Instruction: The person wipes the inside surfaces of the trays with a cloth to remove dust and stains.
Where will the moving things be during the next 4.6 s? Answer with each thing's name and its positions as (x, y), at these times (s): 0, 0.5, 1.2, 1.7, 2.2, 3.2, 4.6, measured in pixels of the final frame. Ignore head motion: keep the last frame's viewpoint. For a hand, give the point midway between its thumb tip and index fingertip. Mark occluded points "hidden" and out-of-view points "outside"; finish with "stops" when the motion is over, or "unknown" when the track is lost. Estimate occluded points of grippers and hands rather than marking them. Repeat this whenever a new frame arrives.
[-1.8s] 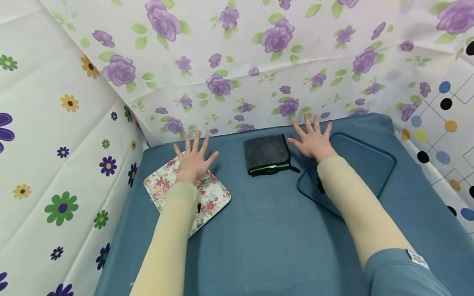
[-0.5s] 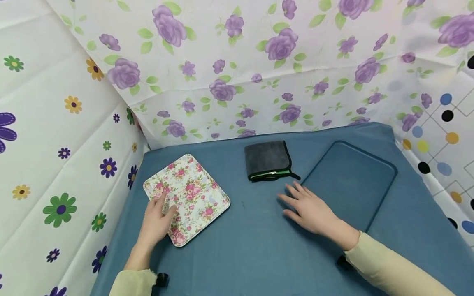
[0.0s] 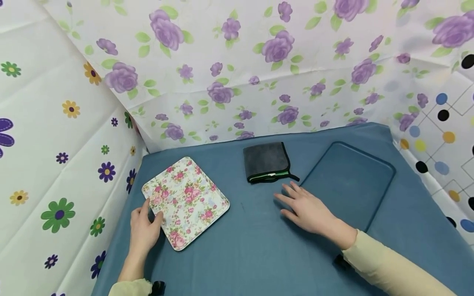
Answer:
right hand: (274, 201) (265, 179) (255, 171) (254, 169) (253, 166) (255, 165) (260, 161)

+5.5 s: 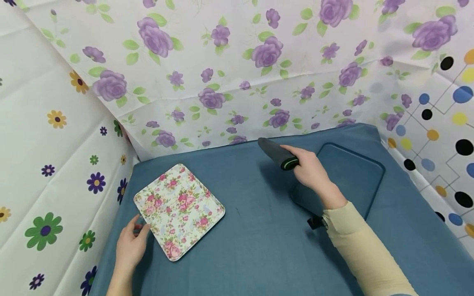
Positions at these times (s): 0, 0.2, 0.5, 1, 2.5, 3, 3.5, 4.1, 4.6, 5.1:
white floral tray: (179, 211) (179, 211) (179, 211) (179, 211) (180, 204) (198, 190) (226, 177) (251, 178) (258, 180) (259, 179)
dark gray folded cloth: (279, 154) (291, 153) (308, 155) (329, 158) (337, 161) (331, 159) (322, 154) (316, 147) (305, 142) (273, 132)
left hand: (142, 217) (142, 217) (144, 220) (152, 225) (152, 204) (168, 184) (195, 167) (219, 164) (224, 166) (227, 166)
right hand: (287, 154) (299, 155) (316, 156) (336, 158) (343, 158) (334, 153) (326, 146) (319, 143) (307, 141) (276, 141)

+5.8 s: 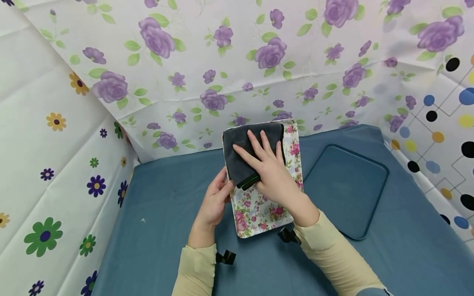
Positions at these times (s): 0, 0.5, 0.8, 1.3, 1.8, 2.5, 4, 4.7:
dark gray folded cloth: (253, 152) (251, 152) (252, 152) (253, 151) (268, 145) (275, 145) (268, 150) (261, 151)
right hand: (245, 161) (245, 160) (245, 160) (244, 160) (261, 154) (269, 152) (262, 157) (256, 160)

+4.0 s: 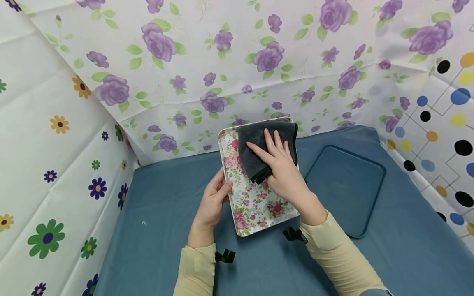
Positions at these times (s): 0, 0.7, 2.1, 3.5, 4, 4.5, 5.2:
dark gray folded cloth: (267, 150) (261, 151) (247, 159) (262, 153) (263, 153) (263, 155) (255, 158)
right hand: (262, 157) (256, 160) (243, 168) (256, 163) (258, 162) (257, 164) (250, 168)

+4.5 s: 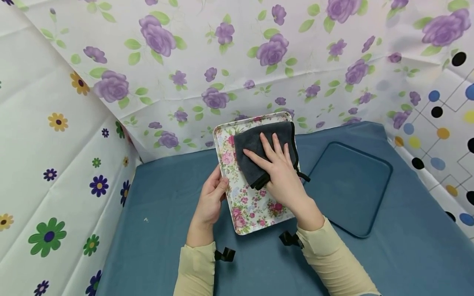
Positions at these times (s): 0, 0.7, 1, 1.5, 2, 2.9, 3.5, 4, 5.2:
dark gray folded cloth: (265, 153) (258, 156) (255, 161) (258, 162) (256, 166) (258, 167) (269, 161) (270, 161) (260, 164)
right hand: (259, 162) (252, 167) (252, 171) (254, 173) (252, 177) (255, 178) (266, 169) (268, 169) (257, 174)

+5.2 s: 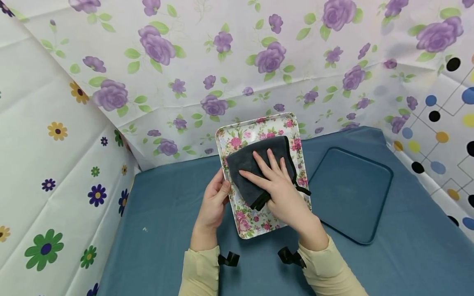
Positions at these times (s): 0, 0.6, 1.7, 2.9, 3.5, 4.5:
white floral tray: (263, 175) (261, 175) (257, 172) stops
dark gray folded cloth: (260, 170) (253, 175) (267, 167) (254, 175) (248, 180) (261, 172)
left hand: (227, 168) (225, 167) (220, 166) (220, 166) (219, 166) (216, 166)
right hand: (257, 180) (248, 186) (263, 177) (251, 186) (242, 193) (258, 181)

